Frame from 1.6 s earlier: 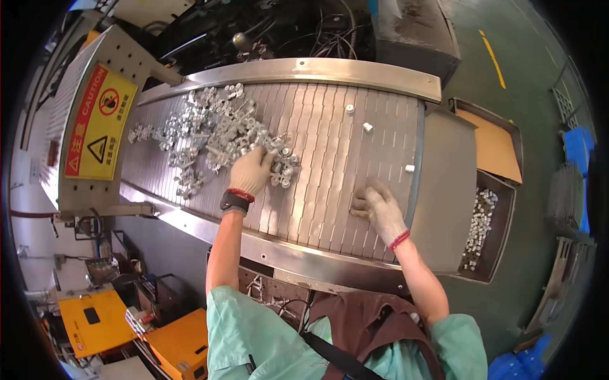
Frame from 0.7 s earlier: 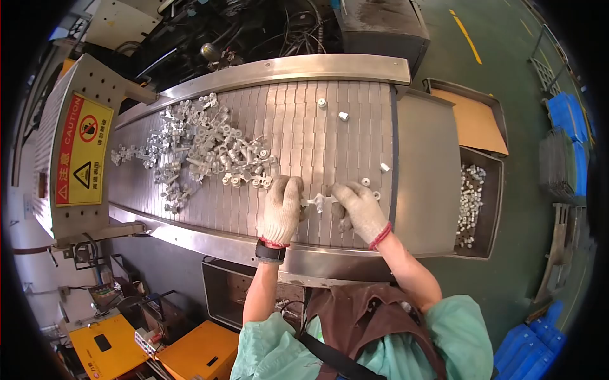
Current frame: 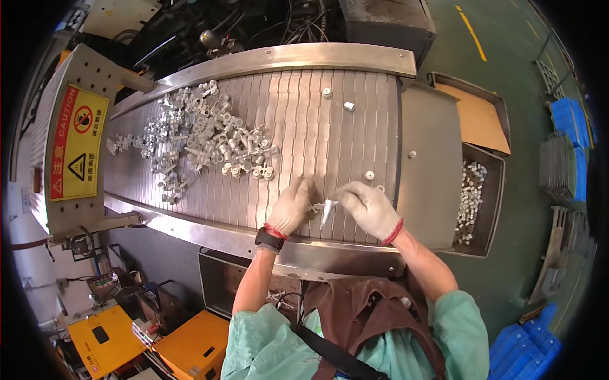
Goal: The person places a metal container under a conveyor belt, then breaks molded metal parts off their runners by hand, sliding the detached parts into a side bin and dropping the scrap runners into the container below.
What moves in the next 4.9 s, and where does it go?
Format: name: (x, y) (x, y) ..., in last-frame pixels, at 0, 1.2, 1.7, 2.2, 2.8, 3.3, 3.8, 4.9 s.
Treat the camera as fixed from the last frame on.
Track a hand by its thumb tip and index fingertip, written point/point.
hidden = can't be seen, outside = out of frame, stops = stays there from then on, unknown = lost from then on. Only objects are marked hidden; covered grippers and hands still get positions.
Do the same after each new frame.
silver cast runner with round parts: (324, 208) (267, 217) (236, 303) hidden hidden hidden hidden hidden
silver cast runner with round parts: hidden hidden hidden (249, 176) (253, 168) (292, 194) (313, 197) (315, 187)
left hand: (310, 181)/(312, 184) (261, 204)/(281, 210) (236, 300)/(236, 305) (240, 178)/(227, 172) (244, 155)/(238, 156) (272, 191)/(263, 185) (290, 185)/(296, 186) (295, 182)/(301, 191)
right hand: (342, 193)/(340, 189) (301, 195)/(301, 180) (363, 146)/(356, 149) (332, 172)/(335, 164) (329, 178)/(335, 166) (309, 178)/(309, 180) (325, 177)/(323, 186) (323, 160)/(329, 157)

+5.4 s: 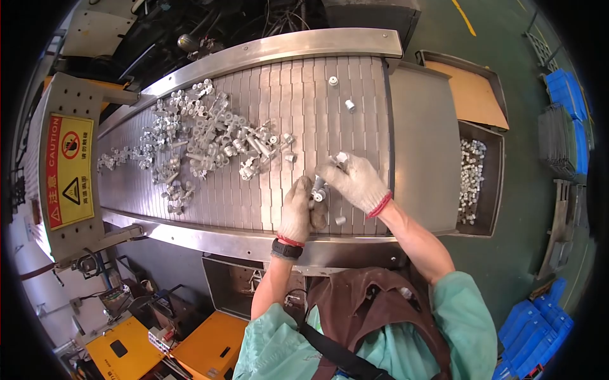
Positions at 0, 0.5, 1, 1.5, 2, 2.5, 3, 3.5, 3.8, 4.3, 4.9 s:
silver cast runner with round parts: (321, 185) (326, 182) (320, 168) (321, 188) (255, 217) hidden hidden hidden hidden hidden hidden
silver cast runner with round parts: (262, 145) (262, 145) (262, 145) (262, 145) (262, 145) (262, 145) (269, 157) (288, 197) (298, 198) (303, 201) (303, 194)
left hand: (302, 178)/(312, 187) (308, 174)/(305, 170) (289, 170)/(299, 168) (308, 180)/(309, 189) (241, 207)/(244, 206) (209, 245)/(203, 241) (262, 172)/(259, 172) (269, 180)/(275, 181) (278, 180)/(287, 187) (279, 180)/(278, 177) (281, 172)/(285, 177)
right hand: (318, 171)/(328, 172) (338, 157)/(336, 154) (347, 156)/(347, 147) (324, 186)/(320, 194) (300, 180)/(296, 179) (314, 206)/(312, 199) (344, 170)/(347, 158) (289, 178)/(296, 171) (295, 181)/(308, 157) (313, 192)/(315, 207) (312, 185)/(318, 196)

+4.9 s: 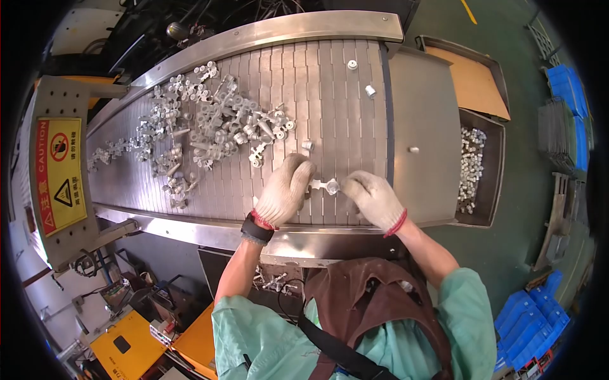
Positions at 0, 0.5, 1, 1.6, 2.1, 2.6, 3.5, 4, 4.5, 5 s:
silver cast runner with round parts: (327, 186) (339, 176) (223, 270) hidden hidden hidden hidden hidden hidden hidden
silver cast runner with round parts: hidden (263, 144) (264, 140) (287, 178) (293, 183) (298, 176) (293, 174) (308, 173) (300, 176) (299, 170)
left hand: (310, 164)/(309, 168) (290, 163)/(278, 146) (207, 274)/(217, 275) (263, 183)/(257, 180) (296, 192)/(280, 182) (297, 186)/(286, 177) (266, 171)/(279, 175) (287, 176)/(287, 172) (303, 189)/(293, 170) (305, 174)/(300, 170)
right hand: (342, 178)/(344, 188) (357, 175)/(353, 183) (276, 146)/(276, 108) (294, 151)/(304, 128) (312, 162)/(318, 146) (317, 150)/(322, 141) (315, 149)/(318, 139) (322, 137)/(323, 157) (304, 145)/(307, 152) (297, 136)/(306, 146)

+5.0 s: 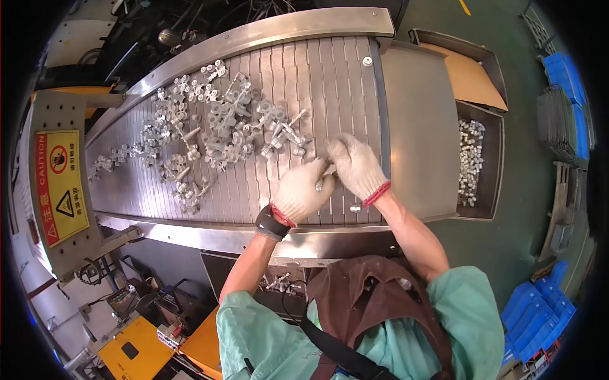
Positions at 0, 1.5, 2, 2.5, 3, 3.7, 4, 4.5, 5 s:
silver cast runner with round parts: (285, 132) (278, 147) (293, 169) (287, 194) (261, 195) (244, 190) stops
silver cast runner with round parts: hidden hidden (282, 144) (276, 178) (292, 164) (291, 192) (289, 193) (290, 197) (293, 181)
left hand: (330, 175)/(324, 171) (272, 186)/(250, 174) (291, 181)/(283, 176) (283, 214)/(274, 208) (250, 213)/(240, 204) (295, 209)/(280, 188) (295, 213)/(280, 190) (285, 209)/(289, 200) (287, 191)/(292, 185)
right hand: (328, 139)/(330, 147) (288, 147)/(288, 132) (300, 145)/(298, 137) (288, 180)/(289, 176) (312, 151)/(302, 140) (288, 161)/(293, 153) (289, 156)/(287, 155) (288, 159)/(294, 163) (293, 144)/(307, 131)

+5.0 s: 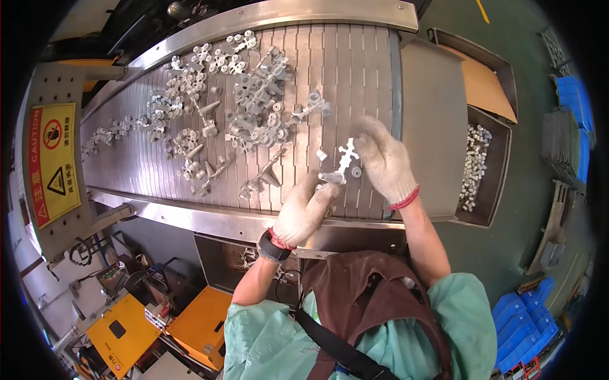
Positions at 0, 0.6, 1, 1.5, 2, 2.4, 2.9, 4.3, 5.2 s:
silver cast runner with round parts: (337, 175) (355, 184) (362, 185) (308, 173) (209, 254) hidden hidden hidden hidden
silver cast runner with round parts: (308, 107) (308, 107) (308, 107) (308, 107) (307, 120) (292, 159) (338, 149) (338, 196) (348, 214)
left hand: (332, 185)/(333, 178) (352, 193)/(350, 197) (344, 182)/(351, 174) (292, 171)/(302, 174) (205, 259)/(214, 258) (216, 251)/(226, 247) (274, 159)/(309, 159) (316, 204)/(307, 188) (328, 212)/(308, 185)
right hand: (354, 138)/(359, 124) (354, 135)/(347, 155) (369, 129)/(356, 150) (323, 127)/(333, 112) (304, 114)/(313, 111) (292, 173)/(300, 152) (344, 146)/(355, 144) (348, 179)/(341, 182) (369, 193)/(367, 175)

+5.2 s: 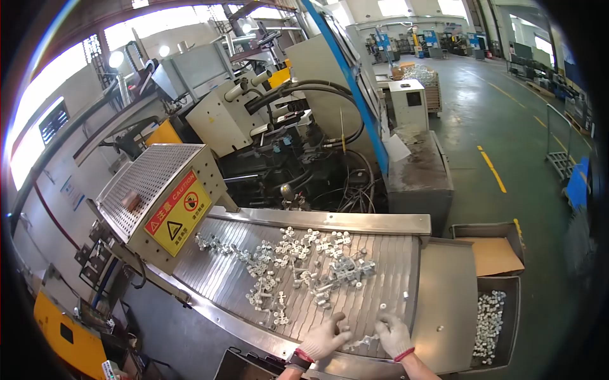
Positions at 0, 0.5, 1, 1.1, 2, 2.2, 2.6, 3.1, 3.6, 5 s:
tangled bunch of silver castings: (342, 275) (342, 275) (342, 275) (342, 275) (342, 275) (342, 275) (342, 275) (325, 277) (282, 276) (289, 271)
silver cast runner with round parts: hidden hidden hidden (280, 309) (280, 309) (280, 309) (285, 298) (279, 291) hidden hidden
silver cast runner with round parts: hidden hidden hidden hidden hidden hidden hidden (328, 239) (328, 239) (351, 303)
left hand: (351, 332)/(343, 320) (371, 342)/(366, 339) (375, 345)/(376, 350) (373, 345)/(372, 348) (249, 367)/(239, 363) (272, 325)/(262, 320) (289, 308)/(278, 300) (275, 297)/(268, 293) (251, 270)/(247, 269) (342, 303)/(330, 302)
right hand: (378, 323)/(380, 317) (373, 326)/(376, 325) (376, 323)/(375, 324) (372, 323)/(371, 322) (376, 301)/(381, 299) (379, 300)/(384, 290) (370, 322)/(383, 308) (338, 263)/(351, 260) (296, 282)/(298, 279) (358, 319)/(363, 308)

